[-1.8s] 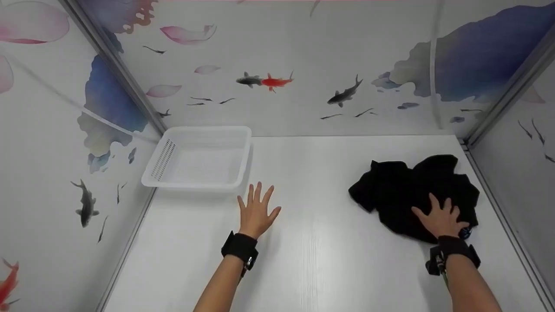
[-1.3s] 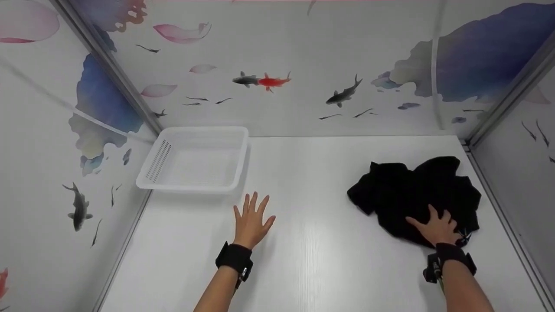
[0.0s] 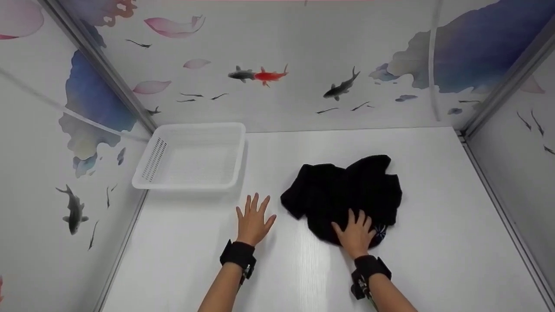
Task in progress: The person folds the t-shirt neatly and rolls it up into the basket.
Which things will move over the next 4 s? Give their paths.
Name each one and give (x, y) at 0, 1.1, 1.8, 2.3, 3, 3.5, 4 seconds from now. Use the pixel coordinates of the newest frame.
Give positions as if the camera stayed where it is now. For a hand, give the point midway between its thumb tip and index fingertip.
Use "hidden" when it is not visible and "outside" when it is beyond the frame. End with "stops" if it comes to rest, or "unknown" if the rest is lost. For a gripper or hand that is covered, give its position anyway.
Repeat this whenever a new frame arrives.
black t-shirt: (344, 198) (333, 205) (339, 209) (339, 211) (340, 212) (338, 211) (321, 210)
left hand: (277, 206) (284, 197) (255, 194) (240, 209) (276, 196) (269, 203) (255, 219)
right hand: (345, 217) (383, 188) (442, 215) (461, 227) (439, 234) (443, 230) (429, 188)

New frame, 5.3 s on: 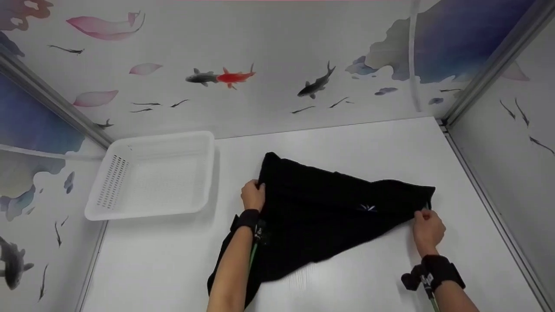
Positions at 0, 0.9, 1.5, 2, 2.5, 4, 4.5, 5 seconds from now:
black t-shirt: (317, 215) (318, 225) (317, 230) (317, 219) (345, 227) (353, 222) (356, 221) (343, 188)
left hand: (269, 183) (250, 221) (254, 226) (252, 200) (287, 245) (236, 196) (226, 184) (229, 141)
right hand: (423, 213) (380, 184) (317, 171) (366, 167) (391, 192) (417, 161) unknown

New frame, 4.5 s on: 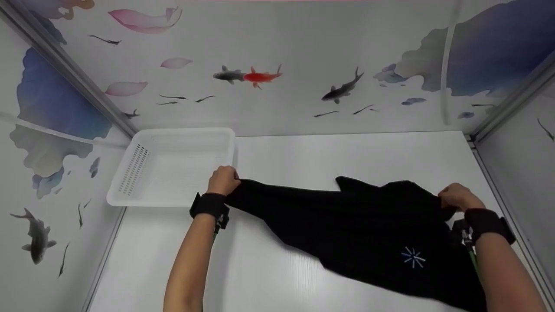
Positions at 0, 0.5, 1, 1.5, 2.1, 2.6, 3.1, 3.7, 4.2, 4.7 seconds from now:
black t-shirt: (373, 232) (362, 196) (359, 196) (362, 196) (362, 198) (350, 200) (348, 203) (352, 204) (348, 210) (344, 221)
left hand: (243, 181) (250, 140) (277, 176) (291, 214) (307, 227) (278, 251) (267, 231) (245, 209) (246, 242) (236, 239)

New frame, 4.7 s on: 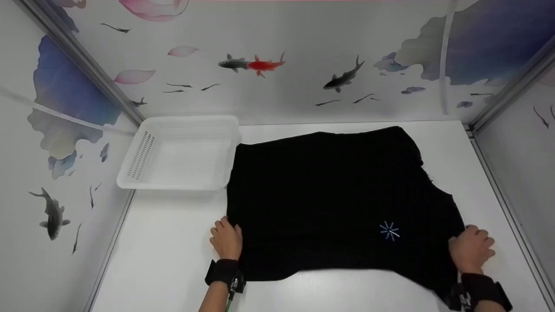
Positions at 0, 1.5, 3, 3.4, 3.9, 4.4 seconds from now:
left hand: (239, 221) (269, 190) (268, 200) (262, 211) (239, 225) (232, 237)
right hand: (462, 234) (381, 192) (445, 175) (450, 189) (460, 216) (459, 231)

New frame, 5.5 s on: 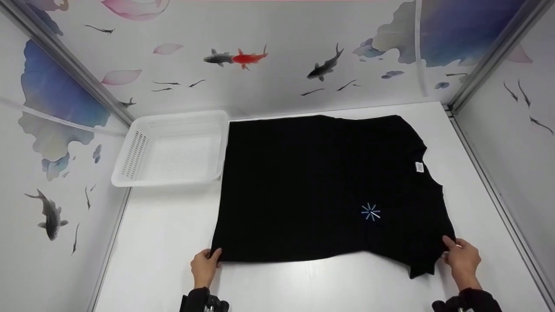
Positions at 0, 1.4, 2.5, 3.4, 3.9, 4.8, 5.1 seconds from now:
black t-shirt: (328, 187) (328, 170) stops
left hand: (224, 249) (228, 197) (311, 195) (374, 214) (376, 210) (357, 166) (356, 170)
right hand: (449, 238) (442, 194) (413, 206) (411, 209) (417, 187) (409, 155) (403, 158)

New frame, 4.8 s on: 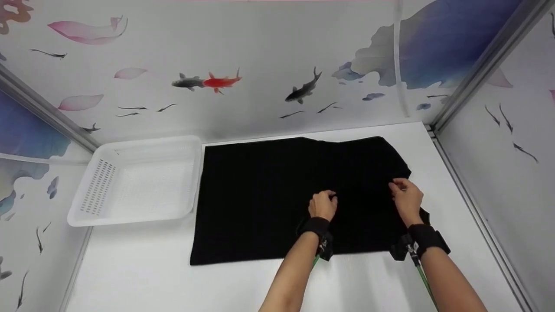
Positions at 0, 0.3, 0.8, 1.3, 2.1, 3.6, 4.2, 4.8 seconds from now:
black t-shirt: (305, 199) (306, 199) (308, 199) (307, 200) (313, 215) (314, 231) stops
left hand: (340, 195) (339, 199) (305, 209) (218, 239) (202, 266) (230, 201) (222, 175) (222, 172)
right hand: (393, 183) (387, 185) (392, 202) (427, 230) (436, 255) (410, 189) (399, 164) (393, 158)

